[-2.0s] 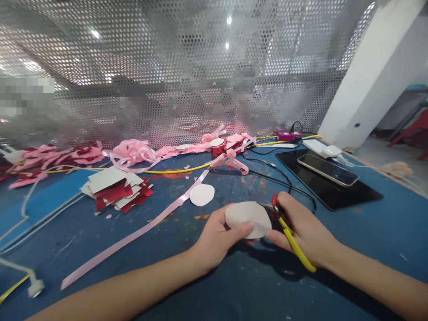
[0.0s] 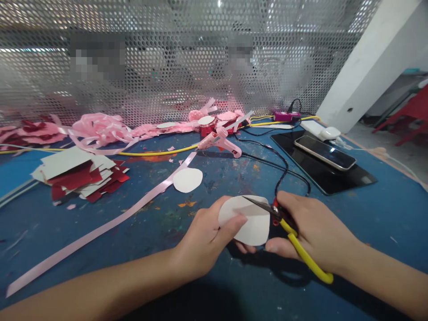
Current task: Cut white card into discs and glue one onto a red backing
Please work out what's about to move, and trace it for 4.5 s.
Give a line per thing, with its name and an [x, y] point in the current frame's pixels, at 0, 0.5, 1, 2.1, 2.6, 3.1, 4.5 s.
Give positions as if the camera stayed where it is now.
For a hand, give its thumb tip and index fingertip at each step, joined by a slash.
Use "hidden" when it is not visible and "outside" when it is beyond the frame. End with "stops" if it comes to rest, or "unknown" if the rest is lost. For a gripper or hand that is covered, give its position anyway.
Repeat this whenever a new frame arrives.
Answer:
white card disc: [244, 220] [238, 216] [238, 226] [242, 225] [245, 223] [240, 225] [232, 220]
scissors with red and yellow handles: [282, 221] [283, 222] [277, 232] [285, 229] [285, 227] [281, 227] [281, 222]
left hand: [247, 217]/[252, 208] [239, 208]/[239, 207] [250, 223]/[245, 227] [259, 232]/[261, 263] [254, 230]/[239, 261] [250, 220]/[254, 241] [236, 212]/[243, 197]
right hand: [262, 239]/[284, 221] [263, 235]/[288, 224] [256, 251]/[277, 226] [270, 252]/[282, 230] [262, 242]/[279, 226] [260, 246]/[279, 229] [259, 230]/[286, 226]

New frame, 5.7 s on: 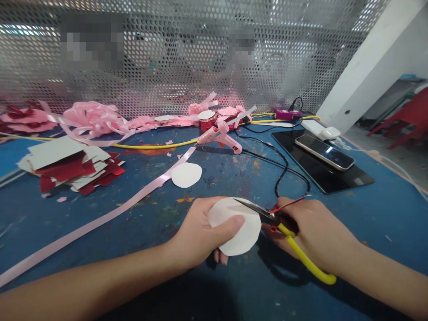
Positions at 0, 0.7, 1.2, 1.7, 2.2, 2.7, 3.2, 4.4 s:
white card disc: [235, 226] [239, 224] [240, 231] [240, 233] [247, 247] [245, 247] [237, 238] [245, 220]
scissors with red and yellow handles: [281, 226] [280, 228] [285, 235] [283, 227] [284, 241] [286, 243] [285, 234] [282, 224]
thin red and white card offcut strip: hidden [274, 188] [273, 194] [266, 184] [264, 195] [262, 202] [270, 191] [282, 179]
left hand: [249, 219]/[249, 220] [258, 230]/[251, 254] [261, 235]/[256, 259] [257, 227]/[252, 246] [264, 247]/[249, 268] [260, 242]/[254, 265] [251, 223]/[250, 236] [260, 222]/[264, 230]
right hand: [271, 225]/[284, 232] [266, 234]/[277, 220] [269, 240]/[283, 232] [267, 235]/[282, 224] [266, 249]/[280, 234] [262, 257]/[282, 243] [266, 238]/[286, 232] [271, 228]/[279, 222]

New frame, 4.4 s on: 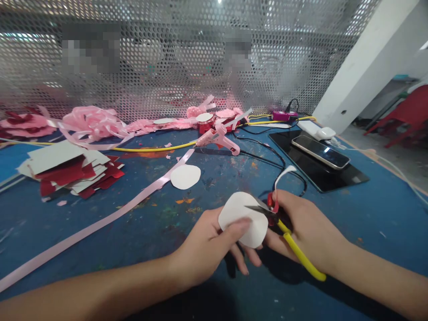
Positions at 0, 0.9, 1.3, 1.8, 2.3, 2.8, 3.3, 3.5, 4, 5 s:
white card disc: [243, 219] [238, 227] [243, 246] [240, 240] [241, 230] [240, 228] [233, 217] [239, 229] [242, 236] [243, 233]
scissors with red and yellow handles: [280, 223] [282, 225] [280, 235] [281, 231] [280, 229] [281, 232] [281, 219] [276, 224] [280, 232] [279, 227]
thin red and white card offcut strip: [278, 178] [266, 173] [249, 174] [260, 172] [266, 166] [262, 169] [254, 164] [242, 164] [253, 168] [283, 173]
left hand: [257, 220]/[262, 229] [251, 217]/[245, 248] [257, 240]/[240, 259] [257, 234]/[246, 256] [253, 217]/[260, 228] [248, 222]/[262, 229] [249, 213]/[248, 214] [251, 222]/[252, 225] [253, 230]/[258, 231] [252, 227]/[253, 239]
right hand: [269, 227]/[277, 220] [274, 227]/[284, 228] [282, 238]/[281, 230] [273, 228]/[283, 228] [266, 229]/[273, 219] [270, 227]/[279, 227] [269, 218]/[284, 220] [268, 224]/[276, 217] [272, 229]/[279, 226] [270, 226]/[275, 220]

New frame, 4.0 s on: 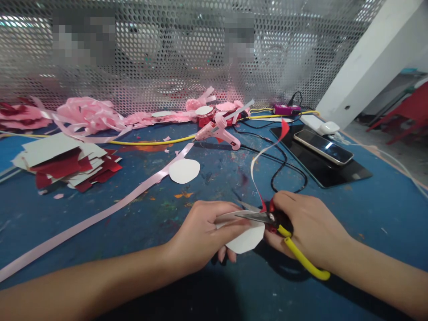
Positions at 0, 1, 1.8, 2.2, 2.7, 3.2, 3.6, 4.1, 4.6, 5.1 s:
white card disc: [241, 231] [242, 228] [227, 190] [209, 169] [218, 181] [221, 186] [222, 191] stops
scissors with red and yellow handles: [280, 227] [278, 222] [281, 195] [279, 238] [284, 216] [284, 216] [284, 216] [282, 203] [219, 174] [227, 184]
thin red and white card offcut strip: [253, 161] [284, 167] [256, 180] [256, 180] [268, 171] hidden hidden hidden hidden hidden
left hand: [252, 225]/[257, 227] [251, 222]/[252, 234] [229, 184]/[236, 181] [211, 166]/[209, 159] [217, 172]/[214, 153] [224, 178]/[227, 166] [221, 181]/[228, 178] [199, 170]/[195, 157] [225, 182]/[226, 189] [230, 182]/[228, 200]
right hand: [271, 224]/[279, 221] [269, 221]/[275, 215] [267, 196]/[280, 195] [294, 241]/[281, 227] [278, 169]/[276, 171] unknown

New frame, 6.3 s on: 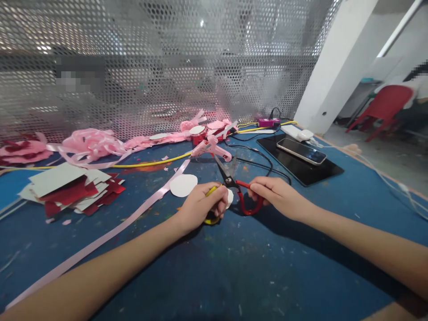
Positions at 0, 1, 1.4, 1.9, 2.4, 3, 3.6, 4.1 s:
white card disc: [223, 198] [223, 198] [223, 198] [223, 198] [223, 198] [220, 202] [227, 204] [236, 215]
scissors with red and yellow handles: [231, 189] [218, 186] [214, 185] [220, 189] [223, 193] [272, 188] [268, 208] [273, 215]
left hand: [228, 188]/[225, 205] [219, 181]/[216, 194] [215, 179]/[214, 190] [219, 183]/[218, 197] [220, 195]/[233, 197] [223, 207]/[218, 190] [232, 209]/[215, 201] [242, 221]/[229, 214]
right hand: [251, 187]/[254, 201] [229, 176]/[240, 188] [229, 177]/[238, 197] [236, 191]/[241, 207] [231, 218]/[229, 200] [263, 199]/[268, 189] [260, 223]/[276, 209] [259, 236]/[281, 216]

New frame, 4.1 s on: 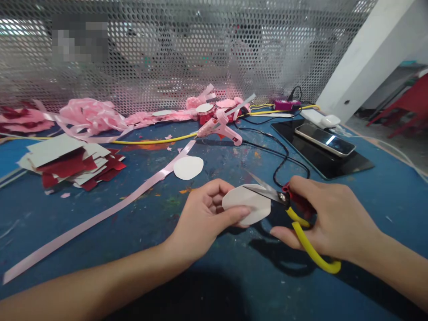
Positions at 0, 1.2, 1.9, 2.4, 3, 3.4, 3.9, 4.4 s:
white card disc: [246, 204] [254, 218] [253, 220] [250, 218] stops
scissors with red and yellow handles: [289, 208] [297, 219] [298, 215] [297, 216] [294, 218] [295, 218] [289, 218] [292, 221]
left hand: [254, 212]/[237, 202] [257, 219]/[235, 222] [254, 218]/[241, 221] [253, 217]/[240, 217] [251, 210]/[249, 214] stops
right hand: [270, 229]/[299, 209] [276, 240]/[302, 213] [278, 230]/[304, 210] [279, 230]/[304, 213] [270, 244]/[295, 211] [271, 238]/[304, 218] [266, 244]/[287, 207] [270, 241]/[301, 220]

